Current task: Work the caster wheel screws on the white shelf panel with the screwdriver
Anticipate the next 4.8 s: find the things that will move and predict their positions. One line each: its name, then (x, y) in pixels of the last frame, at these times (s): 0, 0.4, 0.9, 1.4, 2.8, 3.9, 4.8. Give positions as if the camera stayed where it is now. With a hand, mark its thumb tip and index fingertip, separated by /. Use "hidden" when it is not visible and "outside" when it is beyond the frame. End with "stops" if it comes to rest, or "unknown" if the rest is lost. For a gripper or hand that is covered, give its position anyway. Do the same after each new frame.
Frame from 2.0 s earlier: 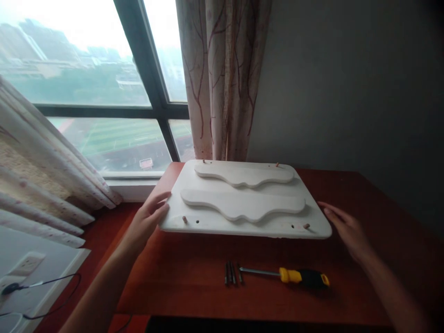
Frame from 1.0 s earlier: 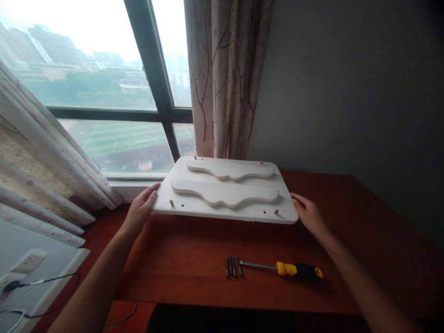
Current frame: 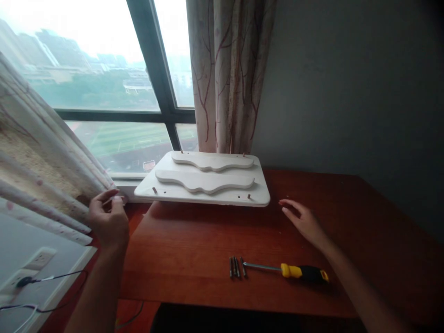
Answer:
yellow and black screwdriver: (289, 271) (289, 271) (290, 271) (255, 255) (220, 227) stops
bunch of dark screws: (237, 268) (237, 268) (241, 270) hidden hidden (182, 220) (182, 220)
left hand: (119, 197)/(116, 189) (222, 268)/(225, 255) (234, 276)/(242, 267) (212, 252)/(221, 244) (187, 233)/(190, 222) (243, 256)/(238, 272) (246, 260)/(242, 276)
right hand: (283, 207)/(279, 202) (299, 276)/(291, 261) (299, 274)/(291, 273) (264, 259)/(256, 257) (247, 232)/(241, 221) (244, 254)/(250, 274) (246, 233)/(237, 221)

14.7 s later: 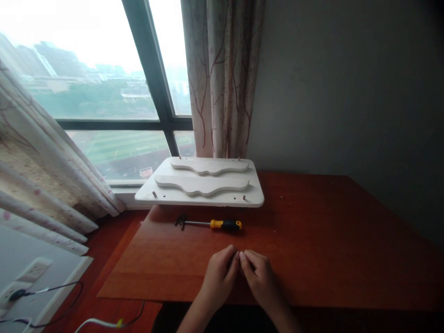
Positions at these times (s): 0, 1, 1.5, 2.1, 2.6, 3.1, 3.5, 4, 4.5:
yellow and black screwdriver: (215, 224) (215, 224) (215, 224) (215, 224) (215, 224) (215, 224) (235, 238) (260, 260) (261, 263)
bunch of dark screws: (181, 222) (181, 222) (181, 222) (181, 222) (181, 222) (189, 230) (196, 236) (215, 260) (218, 266)
left hand: (238, 254)/(233, 268) (238, 254)/(234, 268) (238, 254)/(234, 268) (238, 254)/(233, 268) (211, 239)/(215, 238) (184, 228)/(187, 218) (192, 243)/(200, 235) (211, 265)/(216, 257) (217, 271)/(223, 261)
right hand: (241, 254)/(245, 273) (241, 254)/(245, 273) (241, 254)/(245, 273) (241, 253)/(244, 272) (243, 241)/(239, 251) (226, 230)/(218, 220) (251, 243)/(238, 235) (281, 266)/(264, 256) (284, 269)/(267, 260)

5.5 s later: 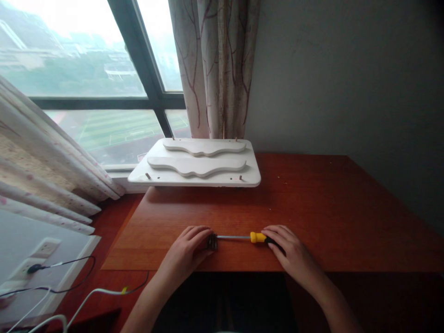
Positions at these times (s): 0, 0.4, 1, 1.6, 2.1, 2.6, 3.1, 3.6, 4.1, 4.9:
white shelf panel: (199, 162) (199, 162) (199, 162) (199, 162) (199, 162) (199, 162) (200, 162) (225, 170) (236, 182) (234, 187)
white scalloped board: (204, 147) (204, 147) (204, 147) (204, 147) (204, 147) (204, 147) (204, 147) (227, 155) (237, 162) (236, 165)
white scalloped board: (196, 166) (196, 166) (196, 166) (196, 166) (196, 166) (196, 166) (197, 166) (225, 177) (235, 189) (234, 196)
left hand: (208, 247)/(214, 233) (207, 242)/(211, 231) (208, 244)/(212, 233) (212, 245)/(217, 234) (210, 242)/(213, 229) (167, 200)/(166, 191) (150, 174)/(149, 176) (177, 189)/(177, 191) (183, 203)/(183, 204) (181, 214)/(180, 212)
right hand: (273, 242)/(260, 234) (274, 242)/(260, 234) (273, 242)/(261, 234) (273, 242)/(261, 234) (267, 237)/(258, 226) (257, 200)/(253, 194) (241, 177)/(241, 181) (275, 187)/(275, 192) (291, 205)/(289, 208) (295, 210)/(288, 203)

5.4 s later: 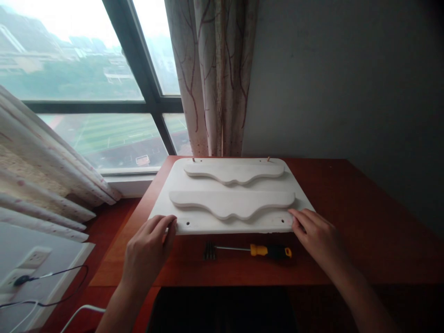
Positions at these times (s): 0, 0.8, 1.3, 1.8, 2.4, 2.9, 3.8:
white scalloped board: (234, 171) (234, 172) (234, 171) (234, 165) (234, 156) stops
left hand: (176, 224)/(176, 221) (184, 172)/(182, 167) (194, 175)/(193, 168) (193, 167)/(195, 165) (193, 159)/(191, 159) stops
right hand: (296, 219)/(287, 213) (279, 175)/(278, 167) (275, 174)/(273, 165) (275, 168)/(273, 164) (275, 157)/(273, 155) (271, 154)/(268, 152) (269, 157)/(266, 155)

